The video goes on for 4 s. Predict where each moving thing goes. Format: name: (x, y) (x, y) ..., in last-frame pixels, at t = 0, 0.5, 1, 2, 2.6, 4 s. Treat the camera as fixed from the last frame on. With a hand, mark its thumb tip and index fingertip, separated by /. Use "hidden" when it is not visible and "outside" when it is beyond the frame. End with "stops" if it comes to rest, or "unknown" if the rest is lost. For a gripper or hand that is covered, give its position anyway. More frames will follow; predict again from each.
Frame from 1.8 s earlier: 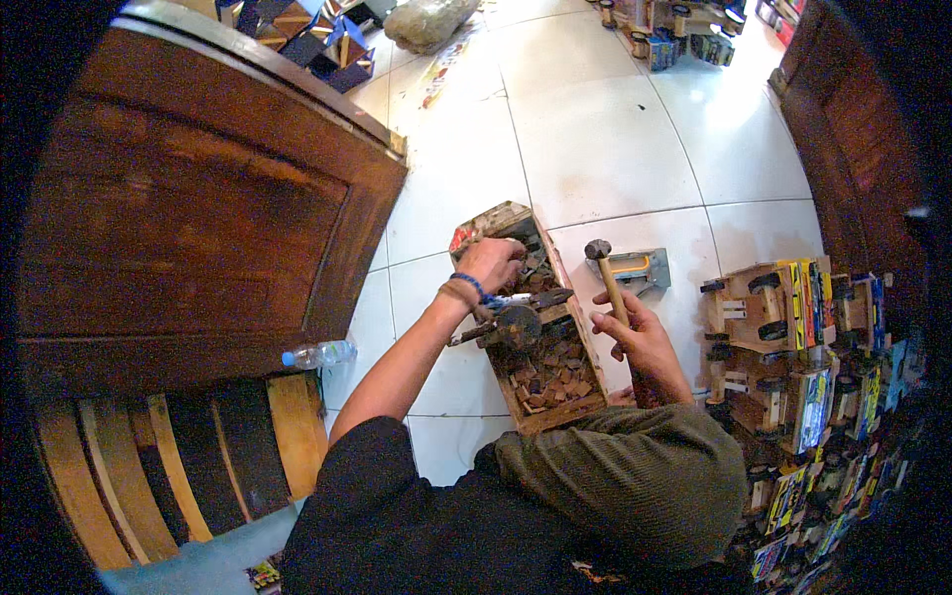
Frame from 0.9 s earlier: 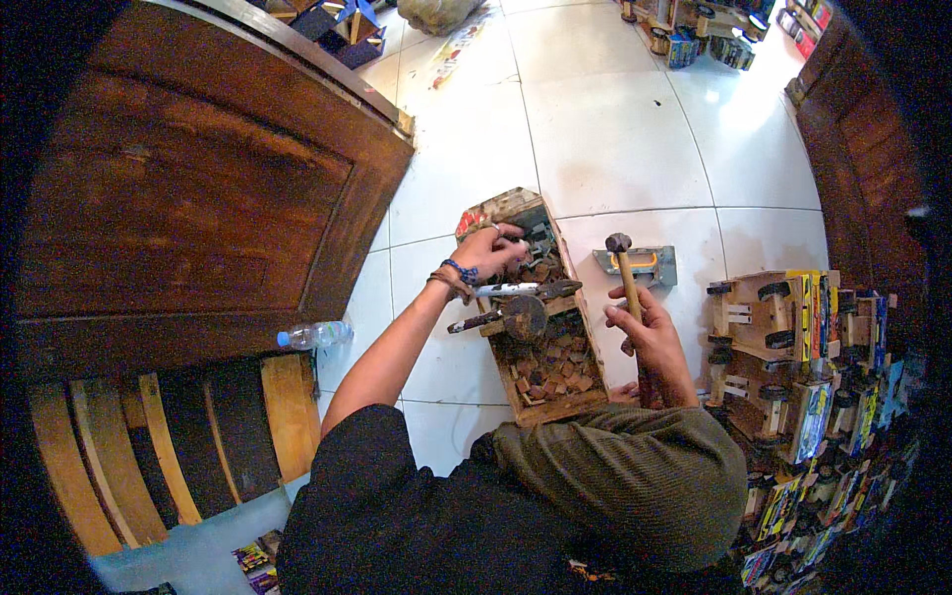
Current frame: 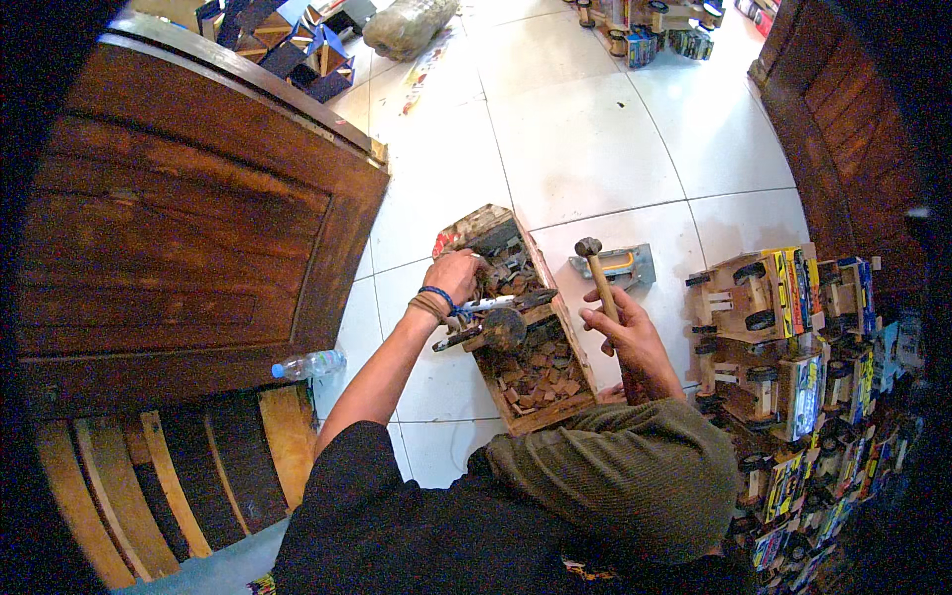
left hand: (483, 273)/(481, 269) (485, 273)/(475, 265) (489, 272)/(492, 262) (483, 272)/(488, 265) (501, 260)/(503, 259) (497, 272)/(498, 251)

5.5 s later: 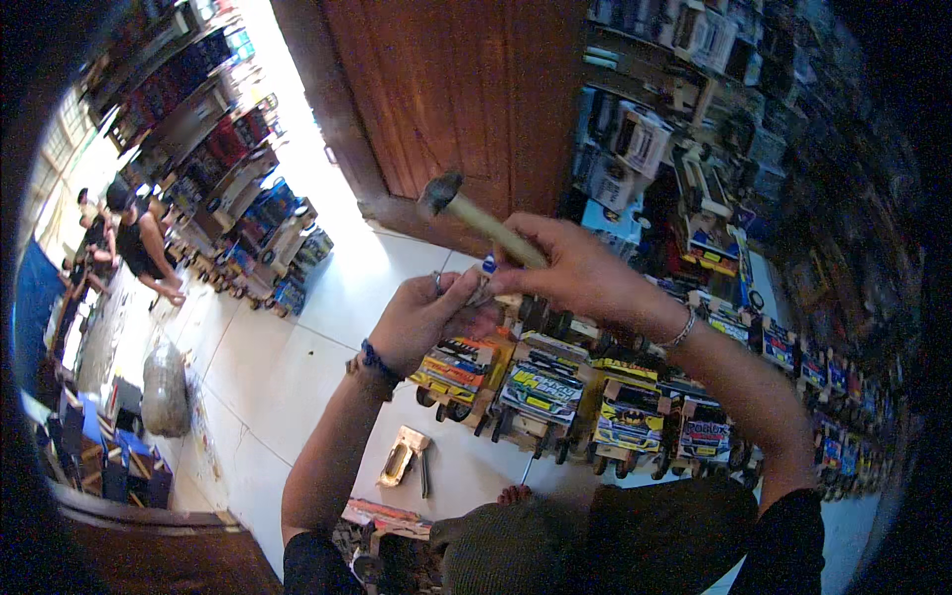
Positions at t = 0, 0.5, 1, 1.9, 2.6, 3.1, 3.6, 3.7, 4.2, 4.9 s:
wooden-handled hammer: (491, 228) (680, 246) (707, 305) (668, 289) (622, 290) (621, 285) (618, 283) (617, 280) (565, 506) (429, 557)
small wooden piece: (479, 290) (569, 255) (566, 265) (567, 264) (568, 264) (568, 264) (568, 264) hidden hidden hidden
left hand: (475, 276)/(488, 294) (569, 259)/(559, 251) (568, 261)/(560, 264) (566, 258)/(557, 261) (568, 260)/(559, 263) (569, 260)/(560, 262) (572, 258)/(561, 260) (572, 260)/(560, 260) (478, 322)/(470, 327) (391, 446)/(384, 448)
right hand: (493, 284)/(505, 263) (667, 274)/(670, 270) (698, 327)/(695, 322) (678, 325)/(674, 300) (647, 320)/(641, 285) (644, 324)/(634, 270) (643, 329)/(631, 279) (641, 326)/(628, 277) (619, 520)/(596, 497) (450, 555)/(424, 539)

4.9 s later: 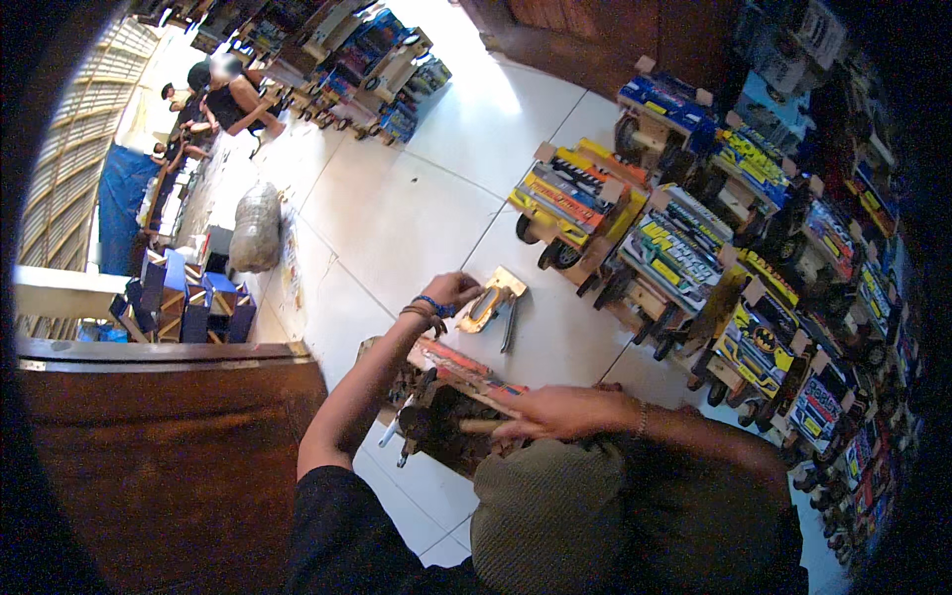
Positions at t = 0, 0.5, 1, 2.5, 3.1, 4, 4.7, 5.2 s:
metal staple gun: (494, 305) (498, 304) (433, 242) (632, 71) (669, 71) (610, 50) (620, 49) (627, 45)
left hand: (482, 289)/(475, 290) (511, 324)/(493, 299) (437, 244)/(434, 247) (635, 106)/(610, 84) (677, 106)/(643, 88) (590, 90)/(563, 60) (587, 79)/(563, 54) (596, 76)/(569, 47)
right hand: (501, 432)/(483, 403) (686, 446)/(645, 404) (769, 176)/(768, 133) (650, 136)/(692, 108) (651, 130)/(693, 110) (615, 134)/(642, 67) (610, 131)/(626, 62) (606, 128)/(626, 62)

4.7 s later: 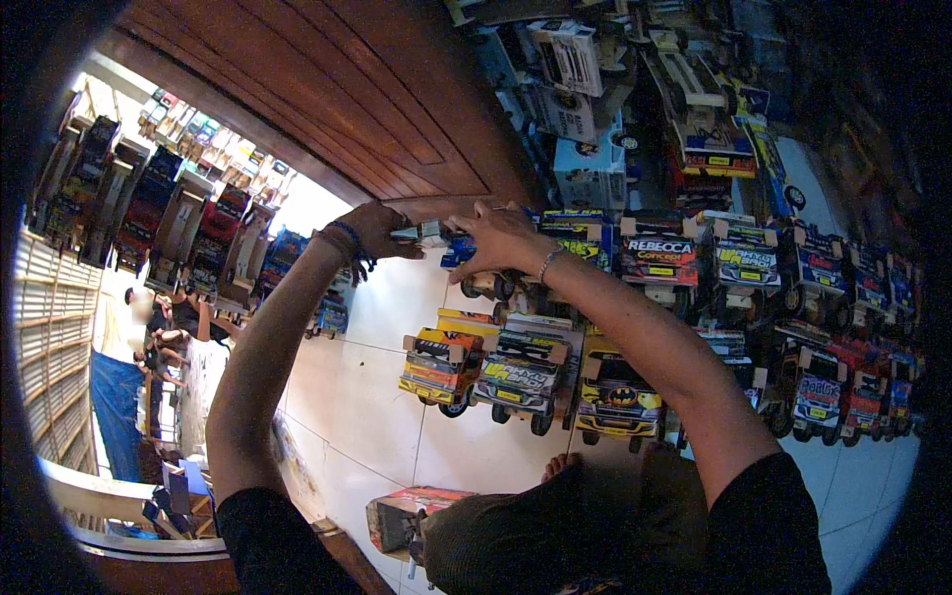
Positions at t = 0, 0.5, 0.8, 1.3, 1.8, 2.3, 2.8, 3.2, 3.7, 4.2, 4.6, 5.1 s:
metal staple gun: (421, 235) (423, 228) (425, 226) (431, 226) (422, 230) (490, 236) (489, 232) (491, 227) (493, 222) (495, 221) (476, 221) (533, 230)
left hand: (422, 259)/(404, 240) (427, 252)/(406, 231) (429, 250)/(404, 230) (435, 248)/(407, 232) (420, 252)/(392, 230) (493, 262)/(462, 232) (497, 261)/(466, 229) (501, 257)/(465, 230) (496, 247)/(491, 216) (503, 247)/(498, 221) (489, 242)/(462, 221) (550, 262)/(517, 231)
right hand: (455, 291)/(450, 218) (453, 289)/(451, 216) (451, 288)/(452, 215) (453, 284)/(454, 218) (477, 273)/(483, 184) (542, 301)/(533, 213) (536, 305)/(530, 221) (533, 304)/(525, 219) (533, 302)/(525, 218) (530, 300)/(525, 215) (556, 300)/(554, 195) (580, 295)/(588, 225)

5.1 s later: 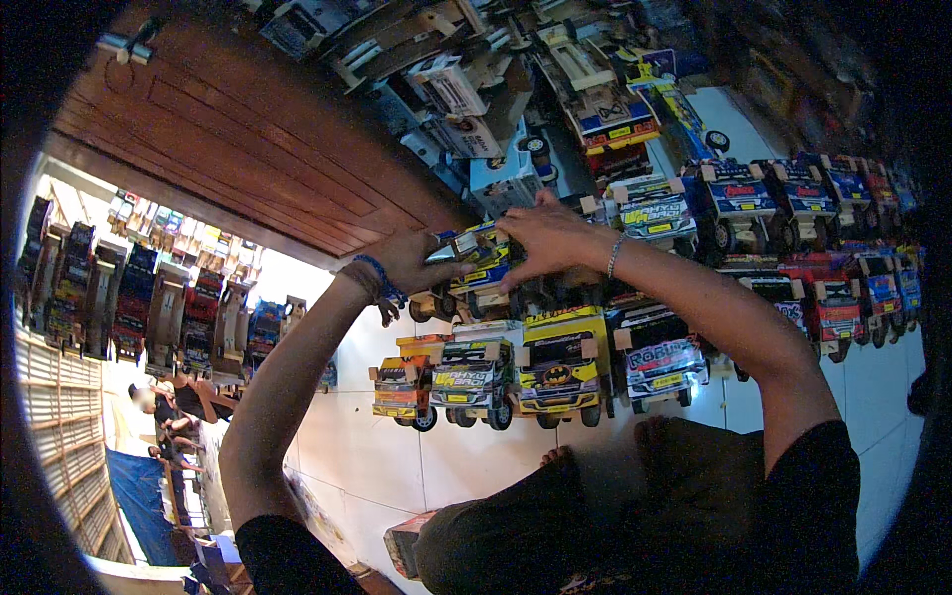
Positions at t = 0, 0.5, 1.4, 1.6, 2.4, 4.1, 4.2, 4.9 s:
metal staple gun: (454, 250) (428, 249) (546, 208) (547, 208) (546, 212) (491, 231) stops
left hand: (470, 274)/(444, 255) (442, 269)/(431, 249) (564, 235)/(530, 213) (565, 237)/(528, 220) (564, 241)/(514, 229) (505, 256)/(486, 239) (506, 256)/(488, 238) (508, 252)/(476, 237)
right hand: (508, 296)/(506, 232) (521, 258)/(516, 196) (590, 280)/(581, 214) (589, 279)/(579, 213) (585, 282)/(577, 221) (544, 294)/(525, 217) (545, 294)/(527, 219) (543, 290)/(531, 223)

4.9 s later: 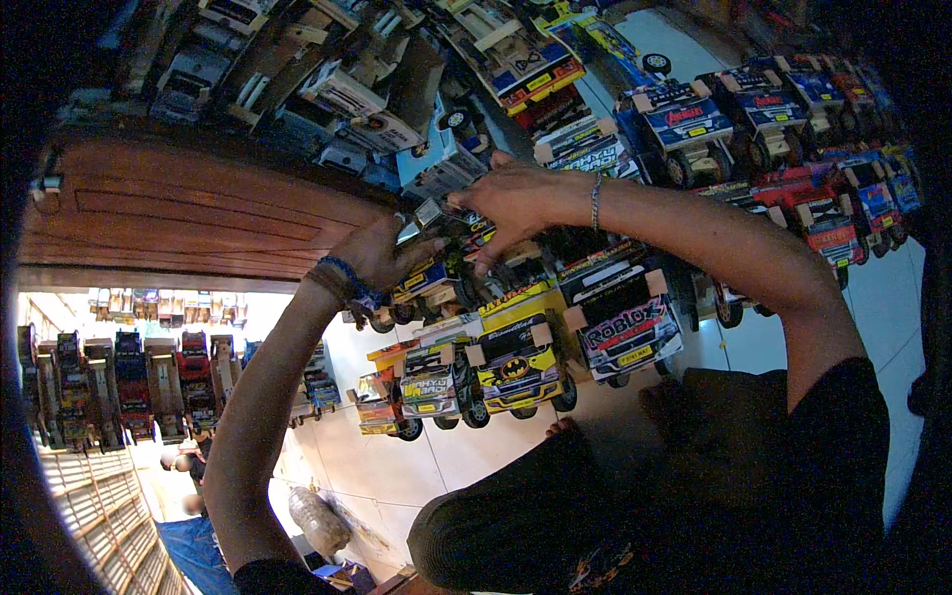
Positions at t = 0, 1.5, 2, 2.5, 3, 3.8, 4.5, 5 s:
metal staple gun: (421, 223) (454, 429) (532, 393) (596, 337) (594, 343) (598, 347) (607, 346) (611, 338)
left hand: (440, 248)/(410, 238) (454, 452)/(444, 418) (523, 422)/(509, 379) (606, 379)/(575, 346) (610, 375)/(575, 346) (619, 373)/(571, 376) (619, 370)/(574, 347) (624, 360)/(571, 343)
right hand: (488, 276)/(463, 207) (567, 365)/(525, 291) (682, 396)/(652, 253) (661, 375)/(652, 257) (651, 377)/(645, 275) (652, 380)/(644, 277) (652, 382)/(644, 275) (658, 374)/(649, 272)

